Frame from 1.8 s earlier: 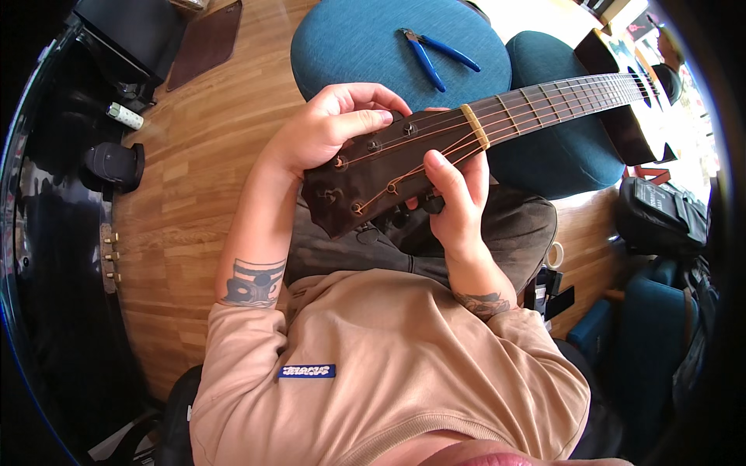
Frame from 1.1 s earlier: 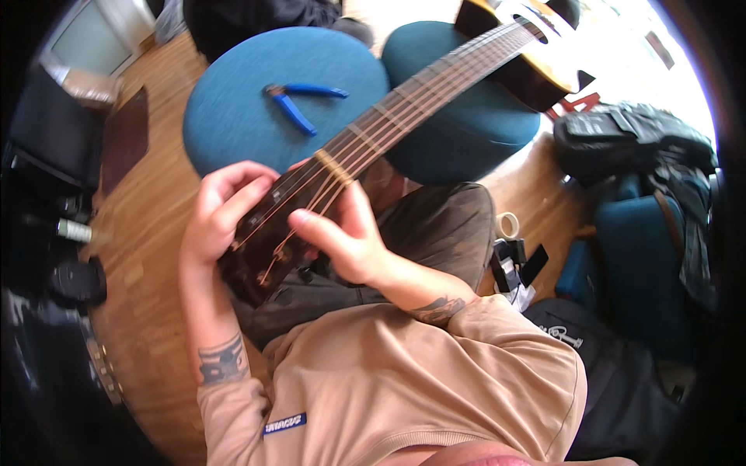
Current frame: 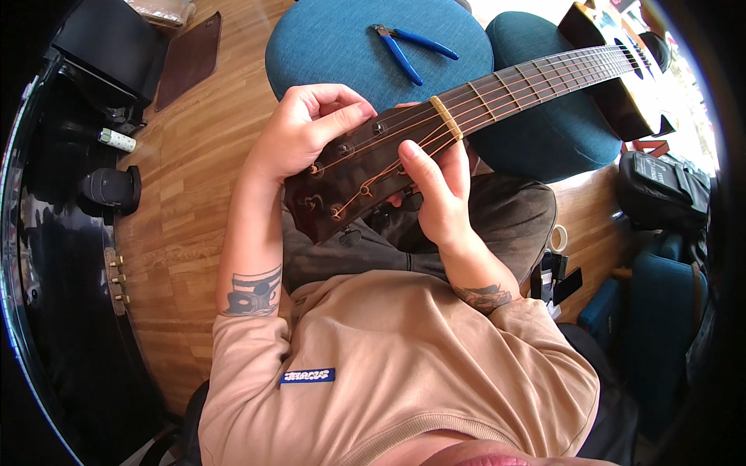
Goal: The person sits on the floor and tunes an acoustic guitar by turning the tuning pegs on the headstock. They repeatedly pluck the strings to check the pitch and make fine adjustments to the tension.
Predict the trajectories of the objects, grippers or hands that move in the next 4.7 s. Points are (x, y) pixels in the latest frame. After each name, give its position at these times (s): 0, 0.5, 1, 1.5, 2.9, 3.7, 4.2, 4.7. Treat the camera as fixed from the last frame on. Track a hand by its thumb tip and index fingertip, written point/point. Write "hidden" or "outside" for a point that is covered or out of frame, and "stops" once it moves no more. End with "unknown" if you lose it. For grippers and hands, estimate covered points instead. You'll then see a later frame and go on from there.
left hand: (369, 109)/(374, 116) (358, 103)/(368, 111) (364, 117)/(377, 114) (355, 117)/(366, 118) (352, 121)/(369, 110) (359, 114)/(372, 112) (360, 114)/(369, 115) (376, 102)/(366, 105)

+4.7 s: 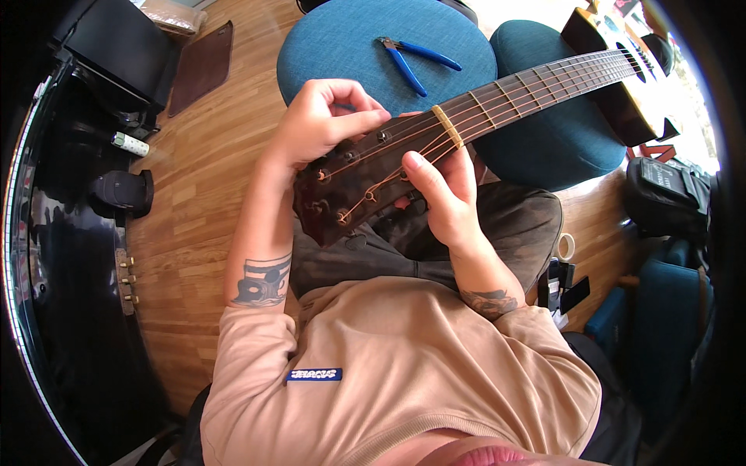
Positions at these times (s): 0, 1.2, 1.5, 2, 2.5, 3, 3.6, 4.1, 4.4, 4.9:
left hand: (382, 114)/(372, 117) (364, 127)/(375, 118) (379, 129)/(381, 133) (379, 121)/(382, 108) (377, 121)/(377, 114) (376, 124)/(371, 130) (373, 120)/(371, 110) (371, 125)/(371, 122) (392, 117)/(376, 132) (388, 116)/(382, 117)

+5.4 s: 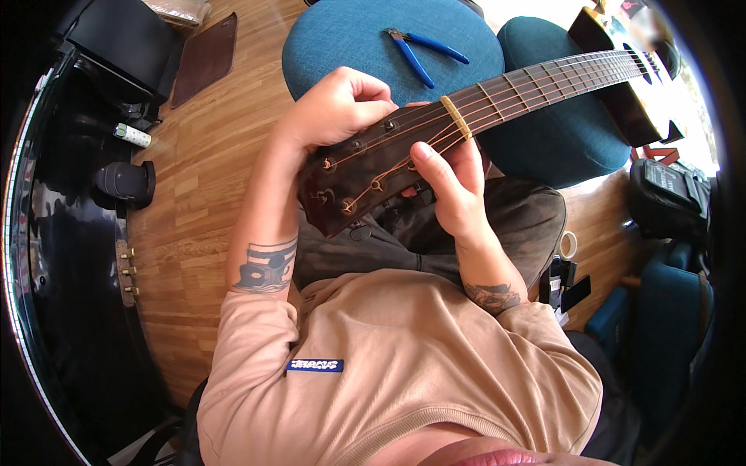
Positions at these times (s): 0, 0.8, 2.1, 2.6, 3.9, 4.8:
acoustic guitar: (533, 87) (541, 84) (546, 80) (546, 81) (553, 79) (554, 78)
left hand: (395, 112)/(385, 124) (373, 118)/(385, 113) (364, 118)/(368, 112) (367, 113)/(368, 110) (392, 102)/(392, 80) (364, 124)/(369, 98)

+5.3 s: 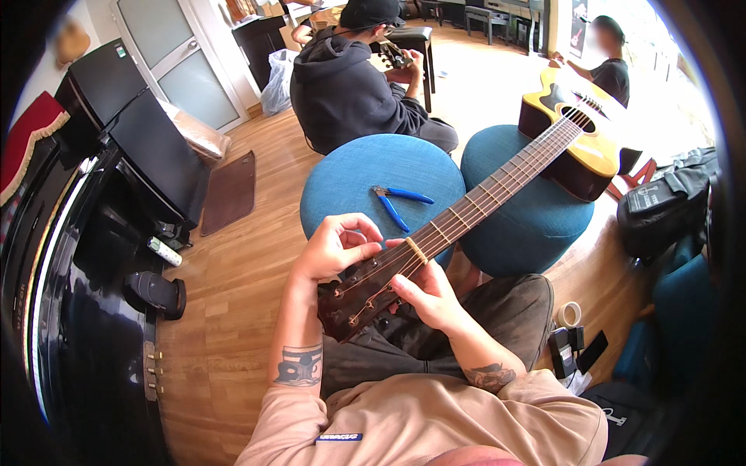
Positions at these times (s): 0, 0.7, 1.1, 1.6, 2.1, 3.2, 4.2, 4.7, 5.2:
acoustic guitar: (497, 186) (496, 189) (497, 187) (496, 186) (499, 187) (497, 184) (483, 191) (478, 196) (478, 196)
left hand: (377, 251)/(377, 241) (377, 253)/(376, 246) (359, 257)/(361, 243) (365, 255)/(369, 246) (363, 260)/(364, 250) (367, 252)/(366, 246) (369, 248)/(371, 234) (365, 249)/(366, 238) (387, 238)/(384, 235)
right hand: (392, 281)/(390, 245) (393, 285)/(389, 244) (391, 284)/(390, 234) (391, 285)/(393, 231) (395, 293)/(387, 237) (402, 293)/(394, 225) (422, 277)/(399, 222) (425, 271)/(400, 213) (423, 270)/(399, 222)

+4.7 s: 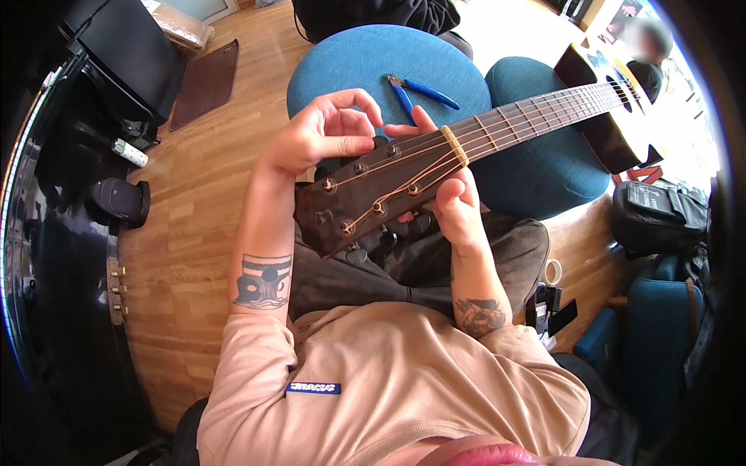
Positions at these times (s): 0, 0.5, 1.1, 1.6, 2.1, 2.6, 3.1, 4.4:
left hand: (375, 143)/(377, 130) (401, 135)/(396, 131) (388, 139)/(387, 125) (375, 141)/(379, 128) (372, 135)/(375, 132) (380, 132)/(382, 133) (392, 134)/(388, 135) (379, 128)/(380, 131)
right hand: (457, 185)/(424, 110) (452, 183)/(419, 120) (449, 179)/(420, 117) (455, 188)/(417, 118) (450, 186)/(413, 119) (446, 185)/(411, 122) (448, 181)/(417, 116) (445, 174)/(413, 120)

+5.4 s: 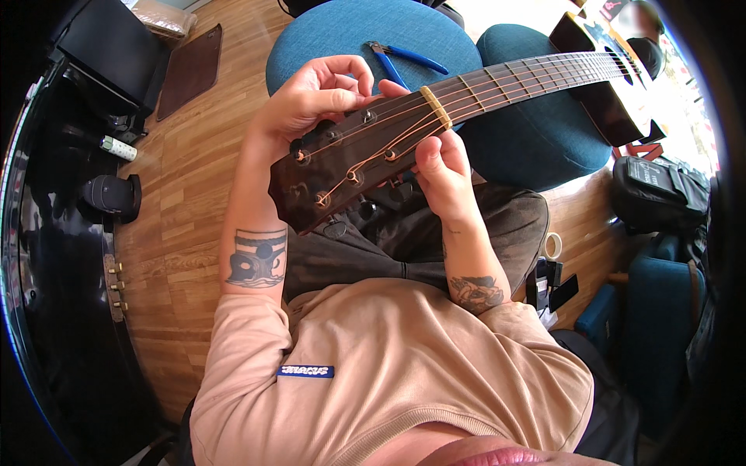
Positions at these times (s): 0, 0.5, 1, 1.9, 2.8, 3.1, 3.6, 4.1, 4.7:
acoustic guitar: (518, 80) (519, 83) (532, 72) (535, 74) (534, 76) stops
left hand: (361, 97)/(367, 99) (361, 101)/(343, 114) (336, 110)/(344, 105) (344, 104)/(342, 107) (357, 102)/(351, 117) (338, 110)/(342, 97) (346, 102)/(340, 108) (338, 113)/(343, 107) (351, 102)/(342, 112)
right hand: (426, 137)/(396, 86) (426, 147)/(389, 94) (409, 138)/(378, 86) (405, 140)/(373, 89) (408, 142)/(379, 89) (408, 143)/(380, 89) (406, 141)/(381, 87) (414, 143)/(384, 88) (418, 145)/(387, 89)

